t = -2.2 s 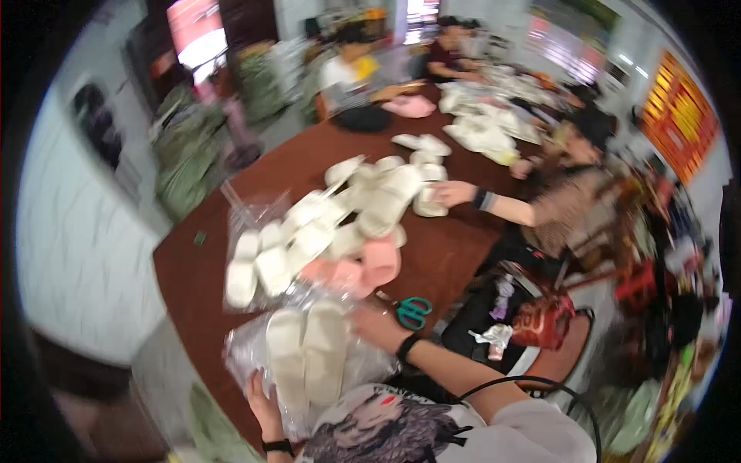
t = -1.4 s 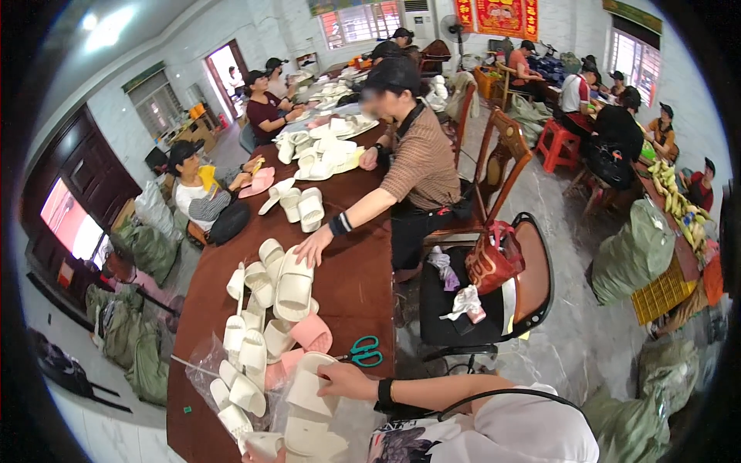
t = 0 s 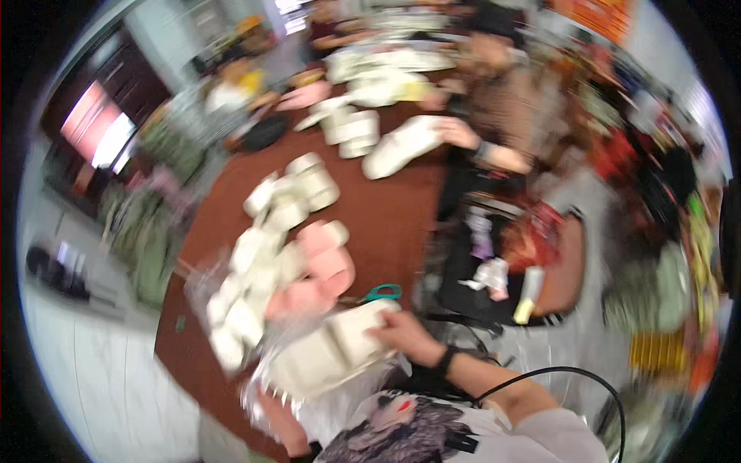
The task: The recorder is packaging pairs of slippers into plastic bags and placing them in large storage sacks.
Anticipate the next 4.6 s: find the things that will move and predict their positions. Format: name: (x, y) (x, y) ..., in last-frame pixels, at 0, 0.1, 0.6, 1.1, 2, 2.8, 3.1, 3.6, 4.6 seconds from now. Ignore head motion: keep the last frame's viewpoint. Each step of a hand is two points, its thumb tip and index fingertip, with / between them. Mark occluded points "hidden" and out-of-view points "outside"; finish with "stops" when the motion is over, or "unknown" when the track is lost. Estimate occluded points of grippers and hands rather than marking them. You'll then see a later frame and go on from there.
pair of cream slippers: (336, 347) (343, 338) (345, 214) stops
pair of cream slippers: (232, 324) (232, 324) (232, 324) (232, 324) (234, 323) (233, 337) (294, 371) (332, 372) (332, 376)
clear plastic bag: (218, 307) (218, 307) (218, 307) (218, 307) (222, 320) (229, 337) (296, 374) (328, 371) (328, 372)
left hand: (264, 396)/(258, 383) (295, 409)/(284, 400) (347, 412)/(331, 410) (278, 411)/(270, 406) (222, 347)/(223, 345) (252, 364)/(234, 360) (284, 426)/(276, 414) (308, 404)/(299, 399) (289, 432)/(291, 424)
right hand: (368, 331)/(374, 332) (380, 312)/(384, 312) (355, 290)/(348, 281) (368, 382)/(352, 376) (355, 385)/(341, 379) (259, 342)/(257, 319) (330, 353)/(311, 327) (353, 338)/(348, 324) (430, 302)/(429, 299)

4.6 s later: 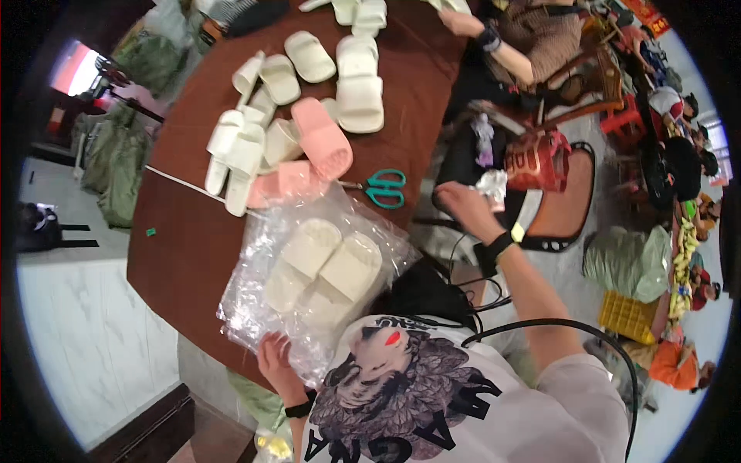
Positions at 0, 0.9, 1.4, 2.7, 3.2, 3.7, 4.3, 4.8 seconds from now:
left hand: (270, 343)/(272, 332) (287, 312)/(279, 311) (278, 301)/(270, 301) (274, 373)/(268, 373) (283, 387)/(274, 380) (286, 392)/(277, 384) (285, 390)/(281, 383) (327, 371)/(303, 354)
right hand: (443, 195)/(441, 192) (440, 272)/(435, 272) (445, 15)/(433, 13) (435, 260)/(435, 258) (463, 258)/(456, 257) (454, 257)/(455, 257) (455, 208)/(451, 206) (355, 281)/(312, 266)

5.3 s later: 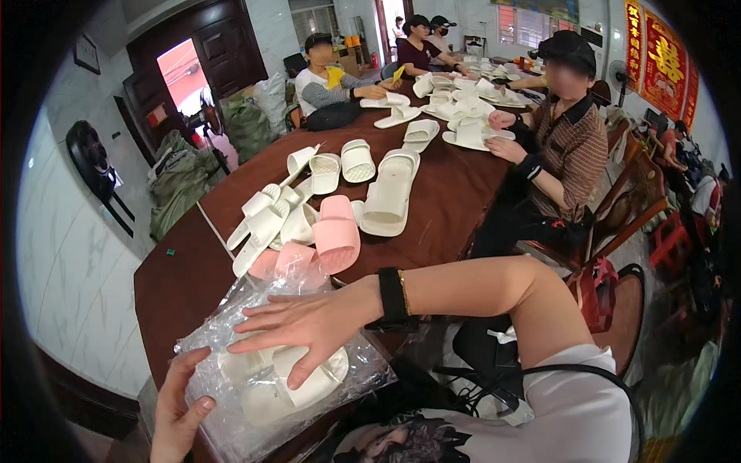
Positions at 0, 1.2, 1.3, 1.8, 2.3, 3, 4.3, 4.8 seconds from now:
pair of cream slippers: (284, 373) (284, 373) (284, 373) (284, 373) (296, 353) (253, 380) (186, 402) (209, 353)
clear plastic bag: (284, 365) (281, 350) (284, 349) (289, 352) (287, 348) (269, 365) (266, 363) (268, 391)
left hand: (223, 406)/(207, 357) (216, 387)/(221, 373) (240, 397)/(249, 393) (286, 377)/(277, 345) (285, 375)/(266, 344) (253, 381)/(240, 385) (169, 406)/(166, 392) (190, 356)/(191, 336)
right hand: (302, 387)/(238, 349) (312, 346)/(295, 313) (317, 343)/(300, 313) (314, 345)/(297, 321) (341, 338)/(321, 318) (335, 354)/(316, 326) (342, 381)/(310, 340) (312, 375)/(286, 341)

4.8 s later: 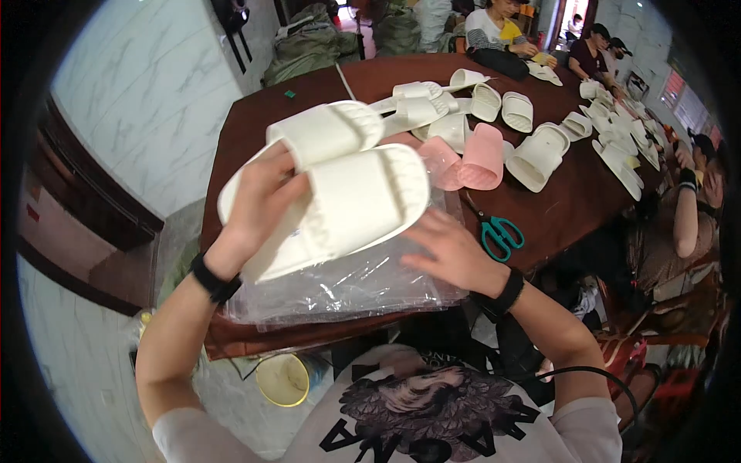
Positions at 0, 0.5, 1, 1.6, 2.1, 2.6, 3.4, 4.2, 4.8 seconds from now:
pair of cream slippers: (326, 189) (417, 188) (543, 70) (532, 82) (523, 92) stops
clear plastic bag: (353, 260) (360, 250) (345, 232) (346, 230) (350, 244) stops
left hand: (303, 181)/(317, 163) (429, 186)/(429, 171) (365, 270)/(367, 235) (326, 262)/(329, 227) (178, 310)/(176, 309) (173, 322)/(171, 324) (181, 308)/(181, 311) (208, 259)/(210, 259) (209, 252)/(214, 250)
right hand: (408, 267)/(401, 223) (477, 172)/(462, 166) (565, 112)/(569, 97) (421, 256)/(403, 226) (403, 263)/(391, 236) (393, 288)/(386, 263) (424, 277)/(426, 261) (425, 290)/(432, 276) (408, 303)/(404, 266)

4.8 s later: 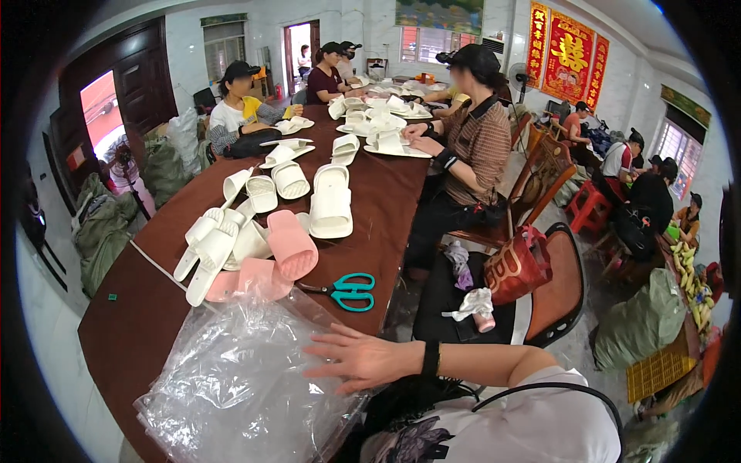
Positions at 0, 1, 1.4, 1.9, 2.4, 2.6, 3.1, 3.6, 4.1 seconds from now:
pair of cream slippers: hidden (167, 400) (215, 401) (184, 406) (215, 392) (215, 399) (232, 383) (234, 371) (235, 393)
clear plastic bag: hidden (160, 435) (203, 405) (182, 403) (198, 394) (198, 402) (211, 393) (212, 387) (219, 400)
left hand: outside outside (204, 449)/(203, 435) (182, 453)/(184, 439) (200, 448)/(198, 430) (184, 445)/(178, 429) (191, 428)/(181, 431) (169, 430)/(154, 428) (186, 438)/(188, 437)
right hand: (339, 392)/(308, 372) (315, 380)/(290, 361) (317, 379)/(294, 363) (485, 256)/(456, 265) (377, 288)/(361, 286) (286, 346)/(261, 335) (254, 316)/(240, 307) (231, 251)/(225, 251) (236, 347)/(238, 345)

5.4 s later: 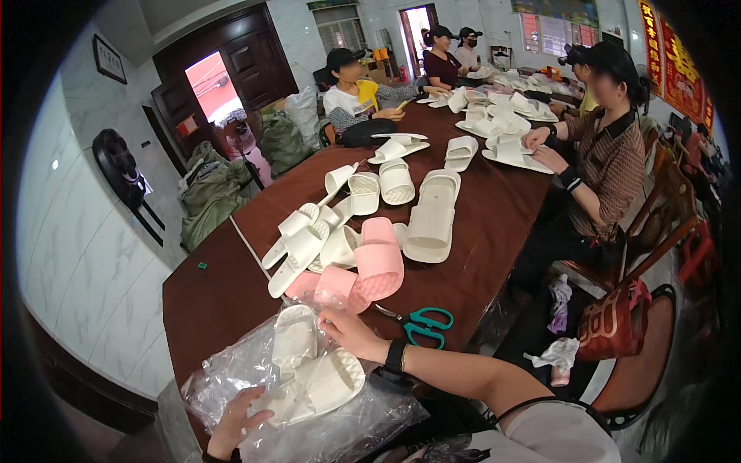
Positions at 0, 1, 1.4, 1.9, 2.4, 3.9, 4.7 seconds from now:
pair of cream slippers: (307, 370) (273, 383) (278, 381) (262, 399) (213, 401) (283, 358) hidden
clear plastic bag: (278, 370) (277, 382) (276, 388) (280, 390) (268, 344) (314, 396) (282, 402)
left hand: (276, 418)/(264, 393) (253, 416)/(248, 398) (266, 418)/(245, 393) (241, 432)/(223, 410) (204, 435)/(193, 412) (258, 404)/(277, 402) (269, 399)/(281, 393)
right hand: (321, 323)/(323, 320) (328, 323)/(330, 321) (317, 318)/(319, 316) (312, 295)/(306, 285) (340, 271)/(319, 252) (301, 332)/(284, 295) (335, 408)/(302, 392)

